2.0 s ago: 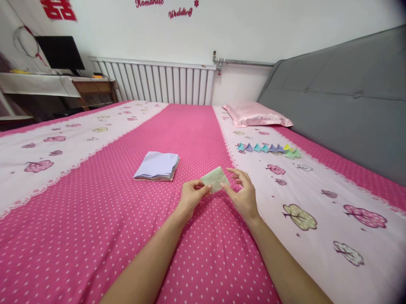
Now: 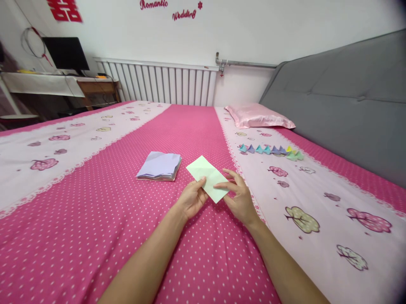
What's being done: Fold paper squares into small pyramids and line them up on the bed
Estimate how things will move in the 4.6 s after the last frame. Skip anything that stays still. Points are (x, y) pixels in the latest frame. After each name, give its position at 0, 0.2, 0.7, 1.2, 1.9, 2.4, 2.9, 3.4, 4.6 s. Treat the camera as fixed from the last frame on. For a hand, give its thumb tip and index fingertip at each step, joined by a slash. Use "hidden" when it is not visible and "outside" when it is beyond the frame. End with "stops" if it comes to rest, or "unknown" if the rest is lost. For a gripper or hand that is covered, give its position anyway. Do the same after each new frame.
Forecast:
light green origami paper: (209, 178) (209, 176) (212, 172) (210, 172) (207, 171) (205, 169) (203, 166) (221, 179) (221, 176)
left hand: (207, 177)/(212, 174) (206, 177)/(213, 174) (215, 181)/(222, 181) (216, 184)/(219, 183) (211, 178)/(213, 183) (206, 176)/(203, 188) (206, 175)/(207, 177) (212, 186)/(214, 172) (219, 186)/(213, 169)
right hand: (222, 192)/(215, 186) (221, 190)/(216, 184) (226, 182)/(230, 184) (222, 184)/(224, 178) (221, 185)/(223, 180) (223, 187)/(222, 176) (228, 183)/(239, 163) (226, 190)/(218, 181) (227, 182)/(238, 181)

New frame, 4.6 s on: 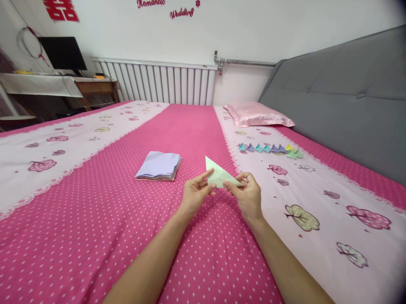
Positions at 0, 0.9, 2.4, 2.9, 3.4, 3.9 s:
light green origami paper: (220, 175) (217, 177) (224, 188) (226, 196) (227, 198) (214, 189)
left hand: (218, 185)/(213, 169) (221, 188)/(220, 190) (217, 183)/(217, 189) (220, 183)/(221, 185) (229, 195)/(229, 178) (210, 187)/(215, 177)
right hand: (226, 181)/(237, 180) (228, 180)/(230, 185) (230, 182)/(228, 173) (218, 191)/(223, 172) (226, 187)/(224, 178) (223, 197)/(211, 178)

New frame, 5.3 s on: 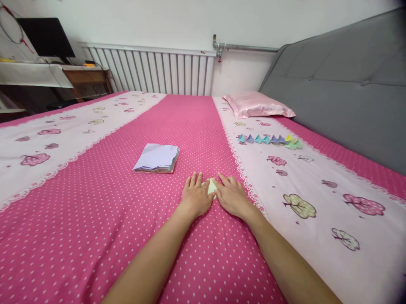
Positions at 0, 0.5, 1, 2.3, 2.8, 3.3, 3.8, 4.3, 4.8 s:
light green origami paper: (212, 187) (212, 188) (213, 186) (212, 187) (212, 187) (212, 187) (212, 186) (213, 176) (211, 177)
left hand: (216, 191)/(209, 179) (203, 192)/(201, 187) (200, 186)/(208, 186) (205, 183)/(205, 188) (204, 184)/(206, 183) (203, 187)/(207, 183) (196, 189)/(209, 185) (205, 188)/(210, 178) (216, 183)/(217, 179)
right hand: (217, 189)/(214, 179) (227, 196)/(223, 191) (226, 191)/(218, 177) (219, 186)/(219, 189) (218, 185)/(216, 181) (221, 187)/(216, 182) (229, 191)/(215, 179) (222, 178)/(216, 176) (217, 181)/(220, 164)

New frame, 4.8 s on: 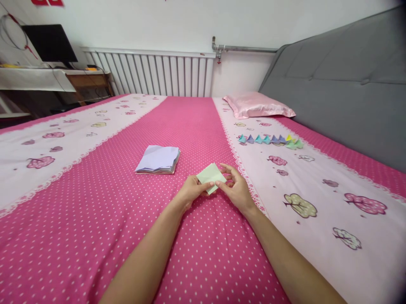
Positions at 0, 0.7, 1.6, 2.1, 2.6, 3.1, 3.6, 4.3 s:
right hand: (217, 181)/(221, 165) (218, 181)/(218, 177) (218, 181)/(216, 179) (219, 179)/(219, 178) (221, 183)/(220, 185) (225, 180)/(223, 181) (215, 183)/(214, 174) (216, 182)/(217, 186)

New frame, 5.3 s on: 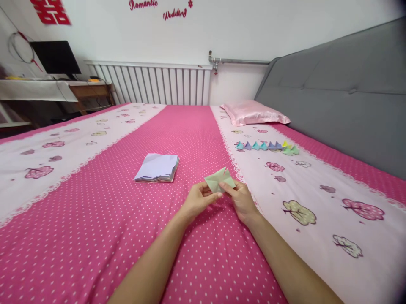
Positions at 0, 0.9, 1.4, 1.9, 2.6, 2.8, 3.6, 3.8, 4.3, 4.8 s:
light green origami paper: (220, 180) (213, 181) (210, 179) (208, 179) (205, 181) (205, 181) (214, 188) (216, 191) stops
left hand: (224, 195)/(223, 185) (218, 190)/(217, 184) (215, 187)/(215, 182) (217, 187)/(213, 179) (212, 184)/(210, 183) (211, 184)/(210, 183) (212, 185)/(211, 183) (212, 186)/(210, 184) (210, 188)/(213, 189) (215, 186)/(217, 189)
right hand: (222, 182)/(219, 182) (224, 180)/(224, 170) (218, 185)/(215, 179) (218, 185)/(214, 184) (217, 187)/(215, 182) (218, 185)/(216, 186) (219, 187)/(216, 180) (220, 187)/(215, 183) (216, 188)/(217, 187) (217, 188)/(220, 183)

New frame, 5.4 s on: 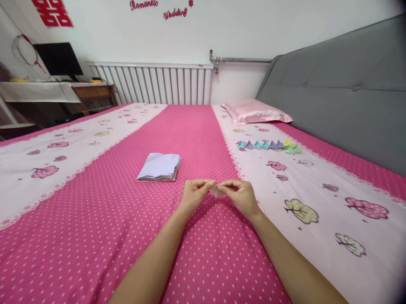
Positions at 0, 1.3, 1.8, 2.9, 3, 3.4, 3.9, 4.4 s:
light green origami paper: (216, 191) (223, 195) (212, 183) (212, 182) (212, 182) (213, 183) stops
left hand: (215, 182)/(218, 187) (220, 189)/(218, 198) (209, 180)/(209, 189) (209, 179)/(208, 188) (209, 179)/(209, 188) (211, 180)/(210, 188) stops
right hand: (218, 187)/(219, 187) (226, 178)/(226, 184) (218, 189)/(215, 179) (218, 190)/(215, 180) stops

